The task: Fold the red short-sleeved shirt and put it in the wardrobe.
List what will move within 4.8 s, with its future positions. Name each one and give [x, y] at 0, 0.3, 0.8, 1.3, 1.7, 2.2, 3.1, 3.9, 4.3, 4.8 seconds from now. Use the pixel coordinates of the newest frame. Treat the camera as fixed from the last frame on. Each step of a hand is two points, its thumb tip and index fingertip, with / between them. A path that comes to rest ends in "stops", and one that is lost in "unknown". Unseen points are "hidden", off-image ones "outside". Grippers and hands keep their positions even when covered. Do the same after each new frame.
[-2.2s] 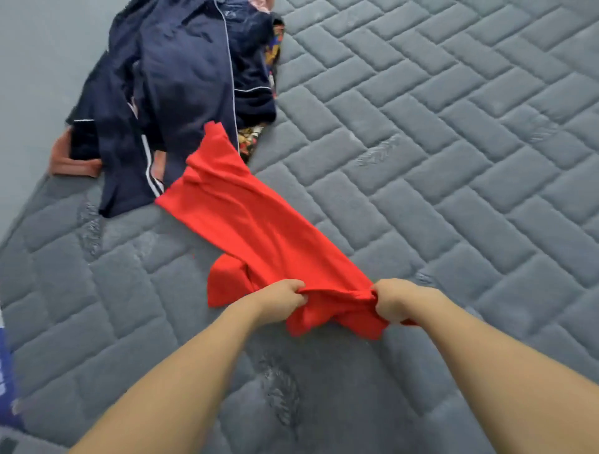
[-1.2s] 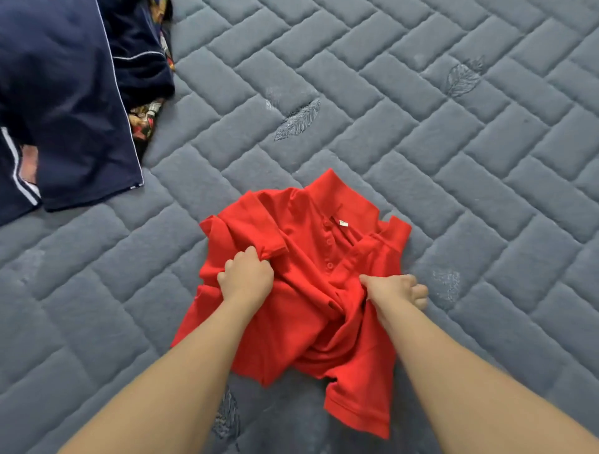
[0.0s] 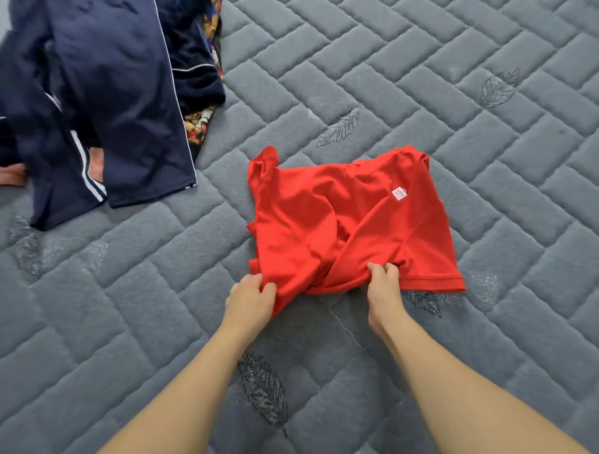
red short-sleeved polo shirt: [342, 229] [342, 248] [340, 380] [352, 375] [346, 329] [331, 313] [368, 283] [380, 290] [374, 288] [381, 268]
left hand: [270, 282]/[269, 295] [263, 271]/[273, 279] [183, 402]/[179, 398] [282, 354]/[263, 323] [287, 223]/[256, 218] [242, 205]/[237, 186] [366, 211]/[366, 187] [391, 200]/[387, 193] [370, 187]/[374, 180] [377, 172]/[383, 141]
right hand: [368, 263]/[371, 263] [353, 281]/[349, 281] [418, 388]/[418, 393] [415, 348]/[419, 318] [374, 258]/[385, 222] [383, 210]/[409, 205] [431, 217]/[440, 215] [451, 235]/[484, 234] [481, 279]/[468, 275] [497, 204]/[507, 192]

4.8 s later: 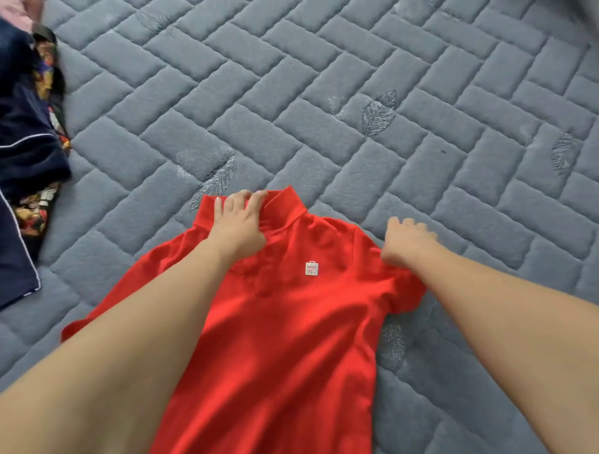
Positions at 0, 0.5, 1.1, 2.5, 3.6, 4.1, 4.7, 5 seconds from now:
red short-sleeved polo shirt: [276, 346] [259, 339] [258, 340] [215, 369] [249, 364] [262, 374] [240, 368] [239, 366]
left hand: [258, 232]/[260, 195] [216, 213]/[225, 200] [225, 204]/[237, 179] [61, 326]/[70, 338] [394, 340]/[380, 301] [353, 301]/[362, 299] [285, 309]/[268, 311] [285, 310]/[266, 312]
right hand: [387, 247]/[398, 228] [292, 214]/[272, 193] [287, 204]/[280, 197] [139, 242]/[128, 246] [402, 265]/[402, 265] [376, 234]/[381, 242] [307, 278]/[315, 244] [307, 276]/[315, 243]

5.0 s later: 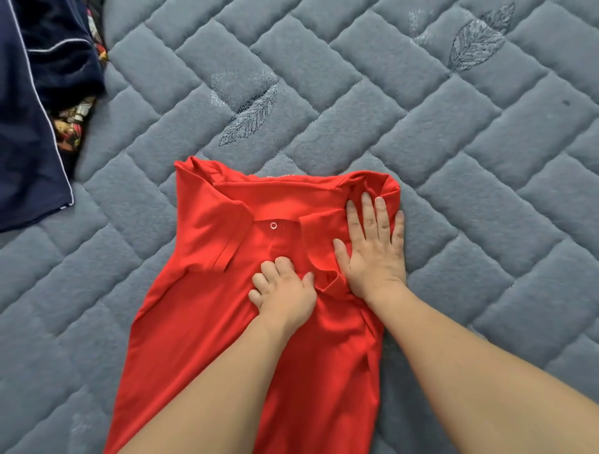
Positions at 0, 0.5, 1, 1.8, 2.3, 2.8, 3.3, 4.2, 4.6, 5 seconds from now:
red short-sleeved polo shirt: [248, 318] [253, 345] [242, 371] [259, 295] [275, 257] [277, 257] [266, 261] outside [91, 323] [126, 327]
left hand: [307, 272]/[287, 270] [285, 370]/[274, 323] outside [128, 226]/[134, 217] [230, 191]/[209, 164] [232, 195]/[210, 168] [159, 261]/[155, 270] outside outside/[147, 443] [97, 359]/[109, 361]
right hand: [337, 240]/[354, 203] [330, 391]/[381, 378] outside [431, 260]/[428, 246] [311, 201]/[330, 171] [312, 204]/[331, 173] [219, 189]/[243, 151] outside [223, 282]/[215, 282] [139, 256]/[149, 261]

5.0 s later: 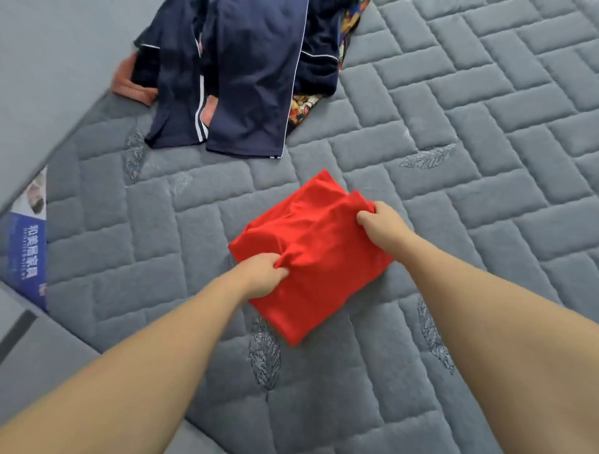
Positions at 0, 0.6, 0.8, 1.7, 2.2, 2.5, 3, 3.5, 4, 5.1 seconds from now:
red short-sleeved polo shirt: [318, 257] [304, 255] [303, 258] [162, 249] hidden hidden hidden hidden hidden hidden
left hand: [287, 270]/[284, 275] [261, 223]/[248, 227] [262, 225]/[248, 229] [101, 284]/[107, 296] unknown
right hand: [357, 216]/[359, 222] [336, 189]/[342, 188] [332, 188]/[341, 189] [173, 184]/[174, 180] unknown

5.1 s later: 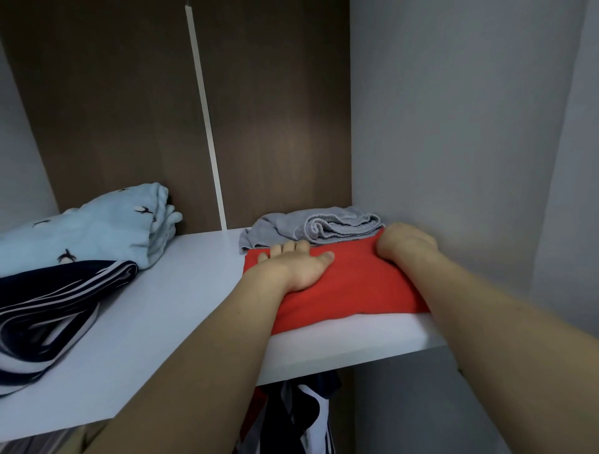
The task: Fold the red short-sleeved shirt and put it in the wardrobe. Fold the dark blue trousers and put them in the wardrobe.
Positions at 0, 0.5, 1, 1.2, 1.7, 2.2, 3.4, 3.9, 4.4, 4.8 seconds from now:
red short-sleeved polo shirt: [346, 281] [346, 281] [365, 287] [365, 287] [365, 287] [365, 287] hidden hidden hidden hidden
left hand: [329, 251]/[306, 242] [330, 253]/[305, 243] [321, 238]/[296, 195] [325, 269]/[286, 196] unknown
right hand: [390, 242]/[394, 236] [388, 229]/[393, 224] [427, 230]/[428, 204] [501, 267]/[495, 207] unknown

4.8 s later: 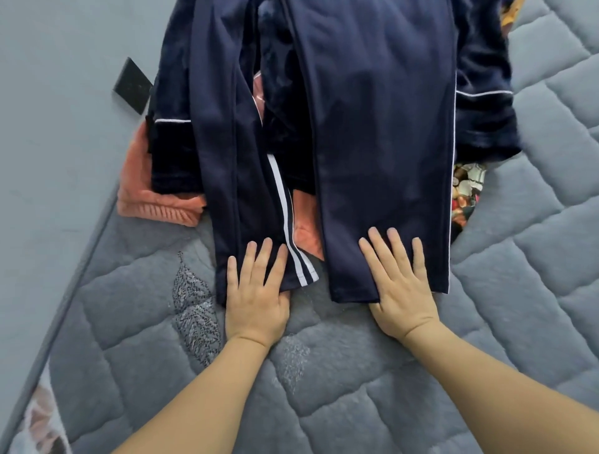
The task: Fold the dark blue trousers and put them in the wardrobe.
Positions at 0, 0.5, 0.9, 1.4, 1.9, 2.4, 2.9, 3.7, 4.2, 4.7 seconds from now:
dark blue trousers with white stripes: [360, 122] [346, 104] [398, 229] [448, 306] [442, 318] [444, 334] [503, 388] outside outside outside
left hand: [278, 289]/[279, 247] [268, 272]/[272, 262] outside outside/[428, 446] [425, 400]/[431, 400] [364, 440]/[348, 421] outside outside outside [444, 433]/[416, 408]
right hand: [378, 290]/[366, 238] [405, 296]/[386, 277] outside outside outside outside outside outside outside outside

